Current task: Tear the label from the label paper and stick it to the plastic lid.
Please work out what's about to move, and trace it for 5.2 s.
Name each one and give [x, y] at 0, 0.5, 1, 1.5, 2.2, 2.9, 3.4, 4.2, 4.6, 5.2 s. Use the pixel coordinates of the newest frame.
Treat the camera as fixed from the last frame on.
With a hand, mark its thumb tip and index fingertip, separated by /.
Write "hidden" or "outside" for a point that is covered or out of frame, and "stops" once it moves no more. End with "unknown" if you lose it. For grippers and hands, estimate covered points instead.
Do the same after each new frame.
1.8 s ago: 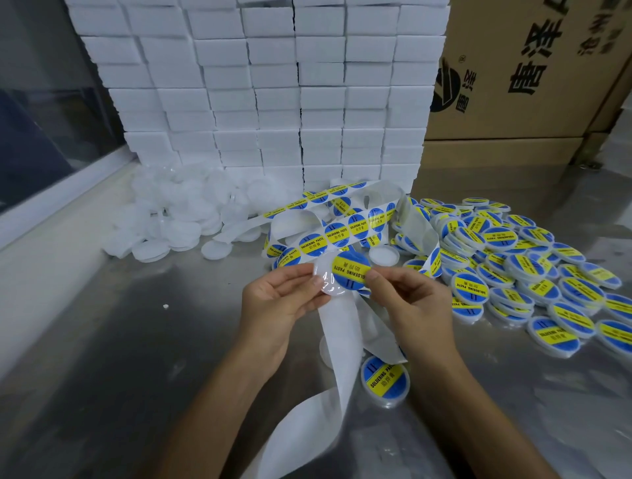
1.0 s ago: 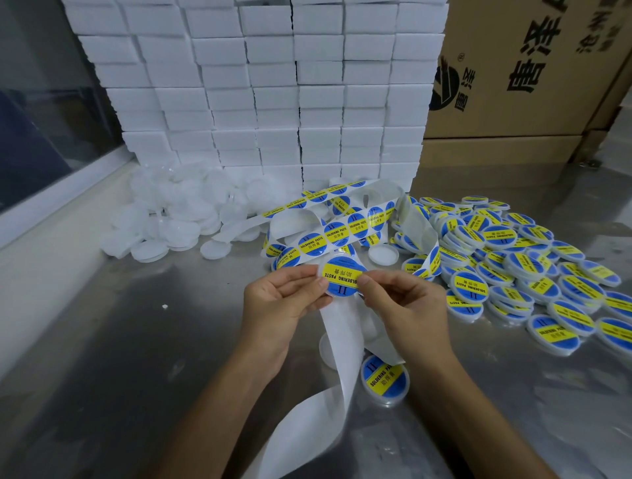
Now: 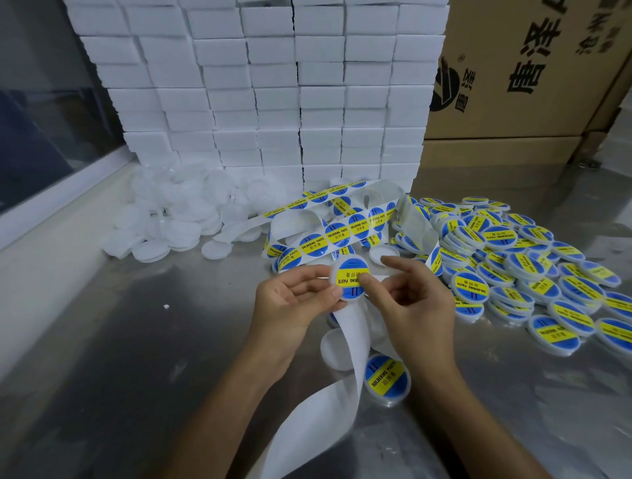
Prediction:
long label backing strip: [354, 331] [361, 340] [359, 342] [349, 341] [344, 340] [336, 337] [347, 324] [340, 315] [339, 316] [338, 304]
round plastic lid: [350, 278] [361, 280] [367, 285] [347, 284] [340, 287] [351, 285] [405, 261] [460, 237] [469, 235] [469, 235]
blue and yellow round label: [352, 278] [363, 280] [369, 284] [348, 284] [341, 287] [352, 285] hidden hidden [469, 234] [469, 234]
blue and yellow round label: hidden hidden hidden hidden hidden hidden hidden [341, 256] [343, 258] [368, 261]
left hand: [343, 291]/[336, 267] [352, 294]/[355, 265] [353, 303]/[356, 273] [328, 284]/[336, 264] [320, 277]/[328, 270] [332, 277]/[330, 270] [323, 305]/[326, 285] [332, 302]/[328, 260] [329, 310]/[335, 259] [322, 314]/[335, 262]
right hand: [362, 277]/[377, 261] [374, 272]/[370, 264] [358, 282]/[370, 281] [345, 298]/[353, 263] [345, 297]/[350, 272] [339, 301]/[352, 272] [402, 248]/[406, 246] [448, 235]/[451, 229] [350, 276]/[352, 267] [385, 266]/[381, 264]

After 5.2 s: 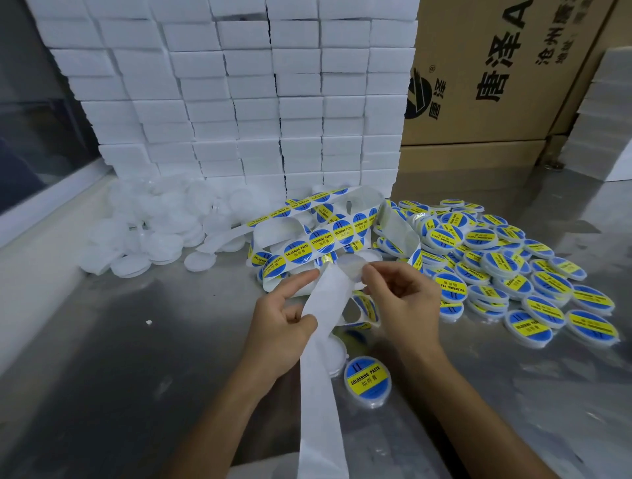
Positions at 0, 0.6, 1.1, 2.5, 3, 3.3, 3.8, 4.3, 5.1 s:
long label backing strip: [322, 311] [361, 335] stops
round plastic lid: [199, 261] [199, 261] [204, 258] [280, 272] [317, 283] [320, 284] [321, 285] [324, 287] [331, 287]
blue and yellow round label: [352, 267] [356, 259] [368, 251] [356, 256] [328, 282] [325, 284] [323, 286] [325, 288] [333, 287]
left hand: [309, 321]/[320, 269] [241, 278]/[246, 289] [214, 270]/[200, 260] [270, 283]/[261, 264] [304, 293]/[296, 281] [308, 293]/[302, 280] [309, 294]/[303, 282] [316, 295]/[308, 278] [322, 300]/[329, 275]
right hand: [368, 271]/[364, 269] [369, 267]/[374, 252] [377, 260]/[381, 256] [368, 265]/[370, 263] [343, 281]/[344, 277] [341, 282]/[342, 279] [339, 284]/[341, 280] [336, 287]/[339, 282] [341, 282]/[343, 280]

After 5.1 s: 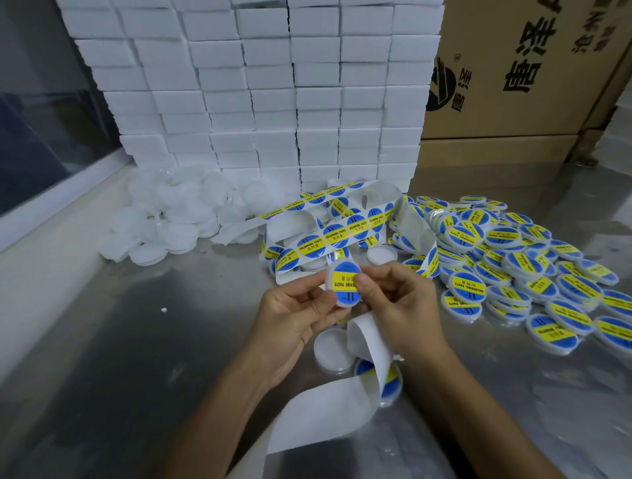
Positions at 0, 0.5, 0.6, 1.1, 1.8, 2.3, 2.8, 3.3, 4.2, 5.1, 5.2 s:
long label backing strip: [368, 339] [368, 339] [368, 339] [368, 339] [368, 339] [368, 339] [368, 339] [345, 332] [336, 317] stops
round plastic lid: [344, 282] [334, 265] [337, 268] [357, 290] [328, 290] [351, 308] [355, 277] [380, 259] [487, 250] stops
blue and yellow round label: [346, 282] [336, 265] [339, 268] [358, 290] [328, 290] [351, 308] [355, 277] [380, 259] [487, 248] stops
blue and yellow round label: hidden hidden hidden hidden hidden hidden hidden hidden [329, 269] [339, 264] [345, 277]
left hand: [334, 295]/[343, 270] [343, 282]/[349, 275] [330, 277]/[347, 284] [344, 291]/[361, 288] [309, 275]/[322, 274] [341, 303]/[344, 280] [351, 298]/[322, 285] [341, 317]/[341, 296] [326, 291]/[324, 261] stops
right hand: [354, 278]/[356, 275] [345, 283]/[342, 259] [337, 284]/[345, 255] [367, 267]/[355, 264] [336, 299]/[337, 269] [348, 283]/[363, 291] [375, 269]/[369, 260] [397, 256]/[401, 247] [461, 255]/[465, 244] [354, 282]/[354, 283] [365, 277]/[364, 278]

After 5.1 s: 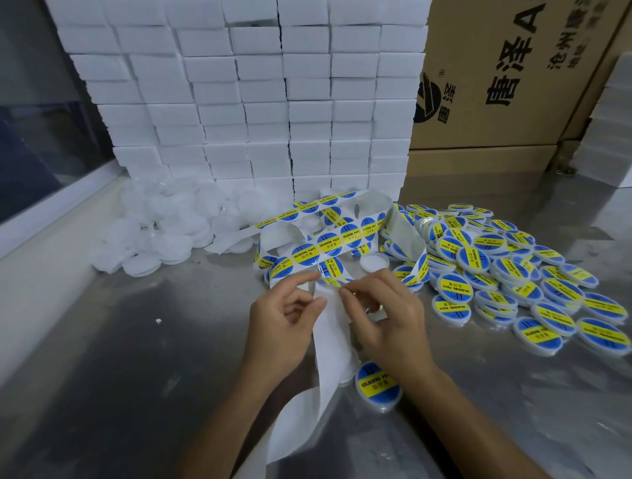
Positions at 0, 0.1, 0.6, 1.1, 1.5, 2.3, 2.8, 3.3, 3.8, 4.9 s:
round plastic lid: hidden hidden hidden hidden [145, 262] [185, 262] [196, 268] [202, 265] [237, 241] [337, 274]
blue and yellow round label: [333, 272] [339, 284] [363, 262] [372, 257] [377, 258] [376, 261] [376, 262] [377, 262] [383, 254] [356, 253]
left hand: [322, 299]/[324, 273] [323, 301]/[321, 270] [310, 294]/[291, 291] [179, 272]/[157, 259] [160, 277]/[146, 276] [168, 267]/[167, 264] [173, 266]/[177, 269] [180, 270]/[174, 269] [223, 240]/[222, 233] [317, 288]/[312, 269]
right hand: [348, 289]/[348, 290] [358, 284]/[357, 285] [378, 273]/[381, 262] [382, 265]/[392, 252] [391, 262]/[396, 258] [386, 266]/[389, 260] [385, 266]/[387, 263] [387, 266]/[391, 262] [388, 260]/[390, 256] [354, 278]/[367, 260]

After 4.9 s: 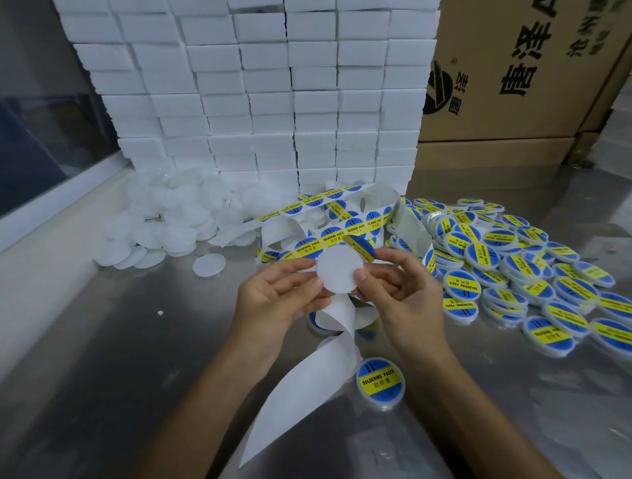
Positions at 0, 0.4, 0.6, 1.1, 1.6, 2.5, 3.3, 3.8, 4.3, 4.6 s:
round plastic lid: [339, 269] [328, 271] [311, 269] [321, 277] [325, 279] [330, 282] [337, 278] [344, 290] [349, 299] [328, 288]
blue and yellow round label: [359, 248] [350, 252] [363, 254] [339, 269] [330, 278] [332, 283] [338, 278] [345, 290] [350, 299] [329, 288]
left hand: [318, 283]/[314, 263] [311, 286]/[308, 269] [302, 286]/[299, 273] [312, 287]/[306, 275] [316, 290]/[312, 276] [322, 295]/[314, 273] [325, 296]/[326, 284] [333, 301]/[330, 292] [330, 300]/[337, 288] [312, 281]/[321, 271]
right hand: [356, 273]/[370, 255] [355, 274]/[360, 260] [373, 265]/[372, 258] [357, 273]/[355, 265] [349, 280]/[350, 275] [346, 284]/[348, 277] [344, 284]/[352, 264] [344, 279]/[351, 271] [354, 273]/[366, 293] [333, 298]/[335, 263]

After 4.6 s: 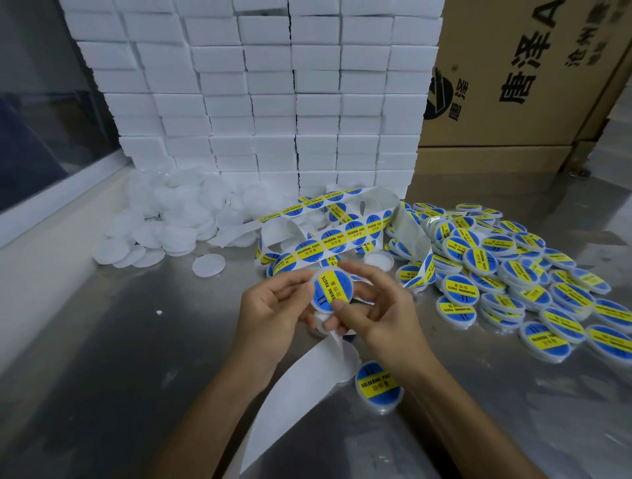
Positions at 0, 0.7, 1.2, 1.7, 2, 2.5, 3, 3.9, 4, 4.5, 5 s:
long label backing strip: [331, 346] [331, 346] [331, 346] [339, 332] [340, 327] [335, 323] [332, 329] [324, 318] stops
round plastic lid: [331, 290] [326, 299] [333, 297] [461, 270] [463, 279] [471, 291] stops
blue and yellow round label: [332, 290] [326, 299] [334, 297] [461, 269] [463, 278] [472, 290] stops
round plastic lid: [208, 265] [208, 265] [208, 265] [208, 265] [208, 265] [208, 265] [208, 265] [208, 265] [208, 265] [220, 274] [234, 272]
blue and yellow round label: hidden hidden hidden hidden hidden [332, 293] [332, 293] [379, 260] stops
left hand: [313, 283]/[322, 274] [310, 286]/[317, 282] [314, 287]/[316, 283] [338, 303]/[330, 303] [324, 316]/[328, 315] [320, 308]/[324, 299] [326, 302]/[324, 290] [290, 279]/[284, 289] [256, 270]/[254, 284] [214, 282]/[217, 286] [214, 271]/[217, 264]
right hand: [333, 301]/[336, 266] [339, 304]/[333, 278] [321, 318]/[336, 271] [446, 264]/[465, 266] [448, 280]/[463, 274] [338, 301]/[335, 288] [341, 305]/[339, 300] [395, 272]/[392, 268] [393, 272]/[394, 265] [389, 270]/[400, 255] [384, 273]/[388, 269]

